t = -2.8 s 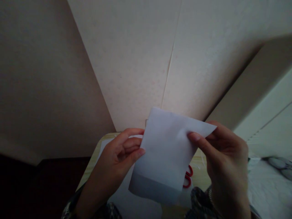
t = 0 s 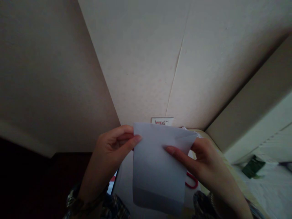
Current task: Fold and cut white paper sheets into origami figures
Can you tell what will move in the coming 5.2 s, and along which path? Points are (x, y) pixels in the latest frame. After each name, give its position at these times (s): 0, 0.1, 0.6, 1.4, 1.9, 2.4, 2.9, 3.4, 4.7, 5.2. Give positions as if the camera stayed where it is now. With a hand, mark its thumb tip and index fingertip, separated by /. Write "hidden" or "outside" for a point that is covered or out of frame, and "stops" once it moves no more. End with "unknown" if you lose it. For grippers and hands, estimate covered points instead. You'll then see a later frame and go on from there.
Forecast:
creased white paper sheet: (161, 165) (160, 166) (161, 167) (163, 165) (163, 156) (161, 143) (171, 130) (173, 131) (198, 119) (199, 118)
left hand: (144, 137)/(141, 139) (144, 136)/(141, 139) (143, 138)/(142, 139) (143, 139)/(145, 135) (150, 147)/(157, 146) (146, 142)/(150, 140) (150, 145)/(152, 149) (151, 148)/(155, 145) (140, 140)/(142, 155) (142, 142)/(144, 154)
right hand: (164, 146)/(162, 151) (164, 145)/(163, 151) (165, 146)/(164, 152) (166, 148)/(167, 156) (171, 142)/(169, 148) (172, 141)/(170, 150) (180, 137)/(178, 145) (185, 133)/(181, 136) (203, 129)/(213, 146) (206, 128)/(214, 144)

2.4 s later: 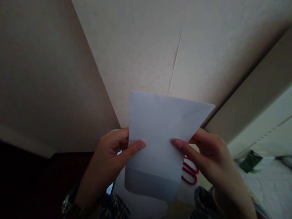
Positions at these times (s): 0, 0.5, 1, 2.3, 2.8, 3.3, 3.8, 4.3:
creased white paper sheet: (160, 141) (170, 127) (172, 129) (197, 116) (199, 115) (174, 129) (164, 167) (157, 147)
left hand: (145, 141)/(149, 138) (149, 143)/(151, 147) (150, 146)/(154, 143) (139, 138)/(141, 154) (141, 141)/(143, 153) (143, 149)/(139, 158) (126, 130)/(137, 131) (137, 135)/(137, 123)
right hand: (171, 139)/(169, 148) (179, 134)/(177, 143) (184, 131)/(180, 133) (203, 126)/(213, 143) (206, 125)/(213, 140) (186, 128)/(184, 132) (181, 135)/(172, 139) (169, 135)/(172, 116)

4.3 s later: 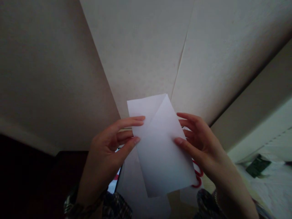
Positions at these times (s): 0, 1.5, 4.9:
creased white paper sheet: (162, 147) (164, 156) (88, 110)
red-handled scissors: (198, 173) (198, 173) (183, 167)
left hand: (142, 135)/(143, 123) (155, 140)/(155, 136) (131, 118)/(137, 145)
right hand: (174, 136)/(177, 117) (189, 129)/(188, 134) (194, 172)/(186, 166)

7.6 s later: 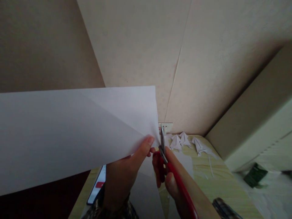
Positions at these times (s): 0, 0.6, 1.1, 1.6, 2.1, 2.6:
creased white paper sheet: (78, 131) (80, 132) (78, 135) (78, 138) (83, 138) hidden
red-handled scissors: (166, 163) (167, 163) (166, 165) (166, 164) (167, 165) (172, 164)
left hand: (148, 137)/(149, 148) (149, 139)/(151, 159) (149, 140)/(151, 160) (151, 138)/(150, 156) (152, 140)/(150, 162) unknown
right hand: (166, 173)/(156, 171) (165, 173)/(156, 172) (168, 176)/(157, 177) (165, 177)/(157, 176) (169, 176)/(158, 175) (174, 176)/(163, 175)

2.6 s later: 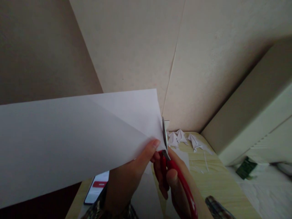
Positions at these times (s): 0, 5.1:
red-handled scissors: (168, 161) (174, 165)
right hand: (169, 171)/(159, 171) (168, 163)/(175, 167)

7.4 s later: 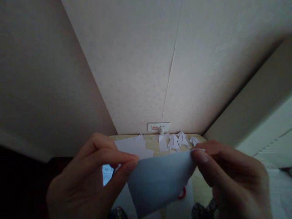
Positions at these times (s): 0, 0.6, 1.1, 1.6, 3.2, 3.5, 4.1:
creased white paper sheet: (160, 179) (152, 172) (154, 177) (151, 177) (156, 204) (148, 198) (150, 199)
red-handled scissors: (182, 193) (182, 193) (182, 193) (182, 193) hidden (177, 174) (175, 174)
right hand: (191, 150)/(191, 172) (178, 147)/(176, 158) (182, 145)/(184, 162) (186, 151)/(185, 165) unknown

